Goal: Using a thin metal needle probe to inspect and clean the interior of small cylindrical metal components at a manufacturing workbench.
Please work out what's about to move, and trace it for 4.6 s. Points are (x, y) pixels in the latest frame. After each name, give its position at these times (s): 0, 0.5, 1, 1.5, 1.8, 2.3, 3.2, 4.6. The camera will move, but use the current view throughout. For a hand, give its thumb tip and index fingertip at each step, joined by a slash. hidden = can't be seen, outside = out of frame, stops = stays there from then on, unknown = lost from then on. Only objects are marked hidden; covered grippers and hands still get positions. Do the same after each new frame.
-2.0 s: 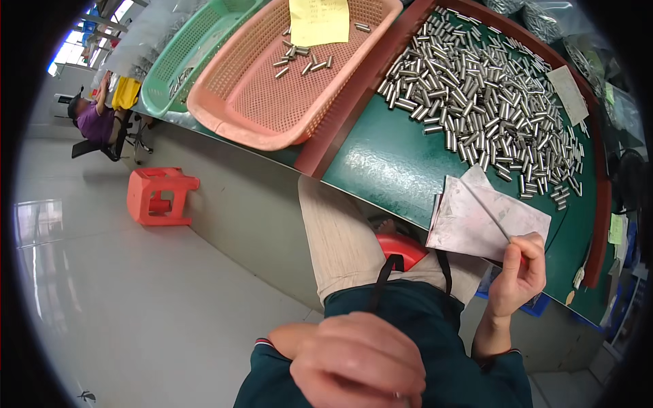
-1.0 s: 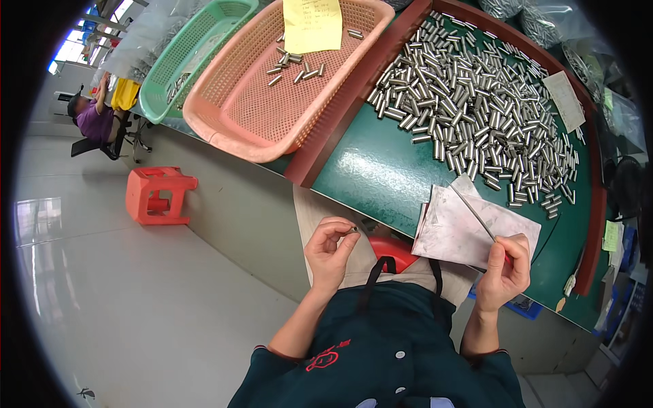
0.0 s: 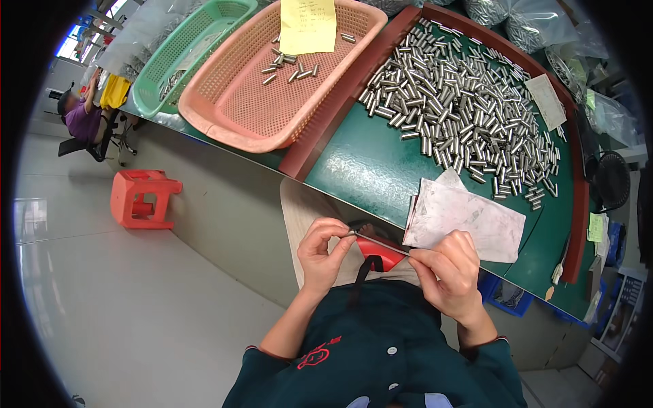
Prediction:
thin metal needle probe with red handle: (398, 251) (447, 231) (422, 247) (400, 262) (399, 263) (397, 262) (399, 265) (452, 228)
small steel cylinder: (352, 233) (348, 245) (353, 243) (352, 245) (349, 241) (349, 242) (350, 241) (357, 241)
left hand: (349, 240)/(342, 233) (346, 251)/(340, 242) (351, 251)/(344, 241) (354, 254)/(346, 244) (351, 251)/(343, 240) (351, 250)/(344, 240) (352, 250)/(344, 239) (356, 249)/(355, 237)
right hand: (414, 261)/(418, 256) (456, 244)/(463, 242) (441, 258)/(446, 256) (414, 269)/(418, 267) (415, 275)/(419, 270) (409, 272)/(412, 271) (412, 276)/(416, 273) (462, 236)/(466, 234)

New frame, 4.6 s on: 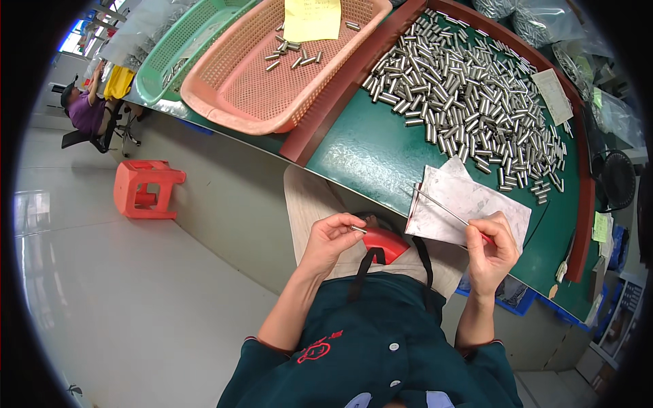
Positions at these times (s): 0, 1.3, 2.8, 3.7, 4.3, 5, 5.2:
thin metal needle probe with red handle: (456, 217) (456, 222) (407, 236) (391, 237) (396, 246) stops
small steel cylinder: (358, 230) (235, 72) hidden hidden hidden hidden hidden
small steel cylinder: hidden hidden (348, 219) (342, 224) (346, 233) (343, 219) (346, 220)
left hand: (357, 237)/(357, 225) (224, 79)/(228, 51) (339, 221)/(347, 214) (335, 226)/(342, 218) (340, 234)/(348, 232) (340, 226)/(341, 220) (343, 227)/(342, 220)
right hand: (466, 227)/(470, 224) (462, 230)/(468, 229) (429, 251)/(436, 248) (403, 249)/(413, 245) (408, 259)/(418, 252) stops

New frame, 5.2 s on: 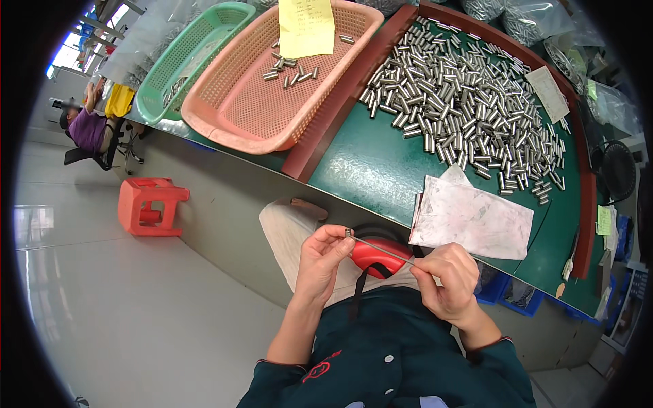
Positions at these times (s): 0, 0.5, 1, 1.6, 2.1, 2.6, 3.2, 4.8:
thin metal needle probe with red handle: (397, 257) (392, 259) (391, 255) (400, 248) (404, 249) (401, 251) (428, 241) hidden
left hand: (346, 241)/(345, 234) (348, 244)/(341, 234) (343, 242)/(336, 234) (334, 236)/(337, 231) (345, 240)/(343, 230) (342, 237)/(340, 228) (331, 234)/(343, 226) (331, 231)/(332, 230)
right hand: (410, 267)/(420, 266) (400, 271)/(414, 267) (402, 269)/(416, 268) (420, 258)/(429, 259) (419, 258)/(429, 258) (416, 259)/(424, 259) (436, 247)/(446, 248) unknown

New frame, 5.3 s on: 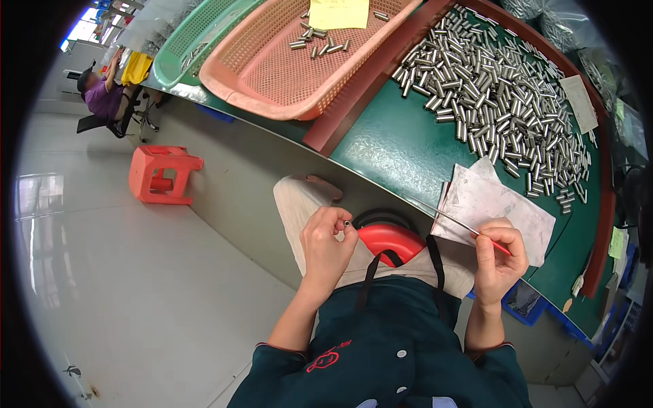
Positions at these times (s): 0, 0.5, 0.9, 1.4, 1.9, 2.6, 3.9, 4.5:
thin metal needle probe with red handle: (463, 225) (455, 236) (447, 245) (398, 256) (401, 254) (398, 257) stops
small steel cylinder: (347, 223) (352, 225) (350, 225) (353, 233) stops
left hand: (343, 225)/(342, 220) (347, 230)/(347, 223) (351, 224)/(348, 220) (356, 236)/(351, 229) (360, 240)/(358, 226) (355, 236)/(351, 229) stops

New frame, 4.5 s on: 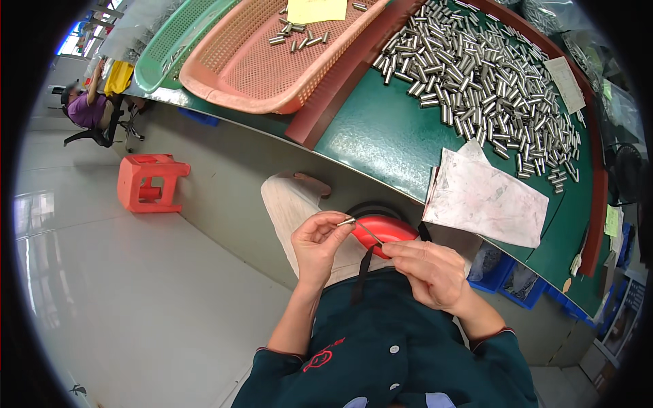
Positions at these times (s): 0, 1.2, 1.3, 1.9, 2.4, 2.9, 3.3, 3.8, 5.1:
thin metal needle probe with red handle: (390, 250) (398, 253) (398, 253) (390, 253) (387, 251) (394, 258) (395, 254) (410, 271) (527, 201)
left hand: (346, 227)/(342, 219) (332, 224)/(342, 223) (333, 224)/(342, 224) (338, 227)/(343, 223) (335, 226)/(339, 221) (342, 226)/(343, 219) (339, 224)/(341, 218) (337, 219)/(340, 212) (459, 196)/(463, 185)
right hand: (394, 266)/(397, 260) (398, 261)/(412, 256) (397, 261)/(411, 256) (390, 267)/(401, 262) (390, 266)/(393, 260) (386, 282)/(401, 267) (398, 265)/(402, 258) (404, 291)/(421, 274) (551, 220)/(547, 216)

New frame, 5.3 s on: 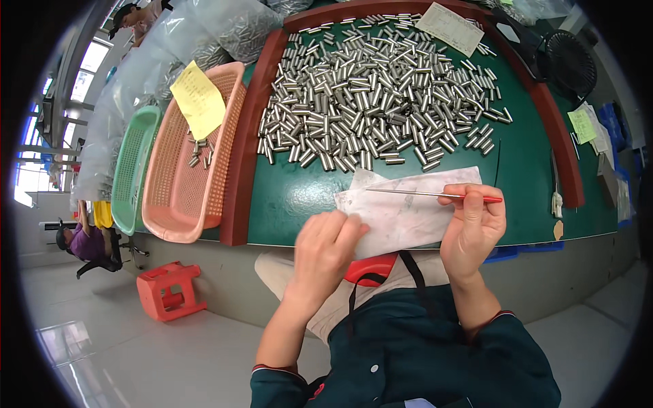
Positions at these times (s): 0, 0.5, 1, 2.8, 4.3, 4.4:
small steel cylinder: hidden hidden (287, 278) (199, 233) hidden hidden
left hand: (356, 232)/(347, 226) (356, 233)/(348, 226) (267, 276)/(280, 270) (192, 244)/(184, 237) (306, 174)/(301, 171) (306, 175)/(302, 171)

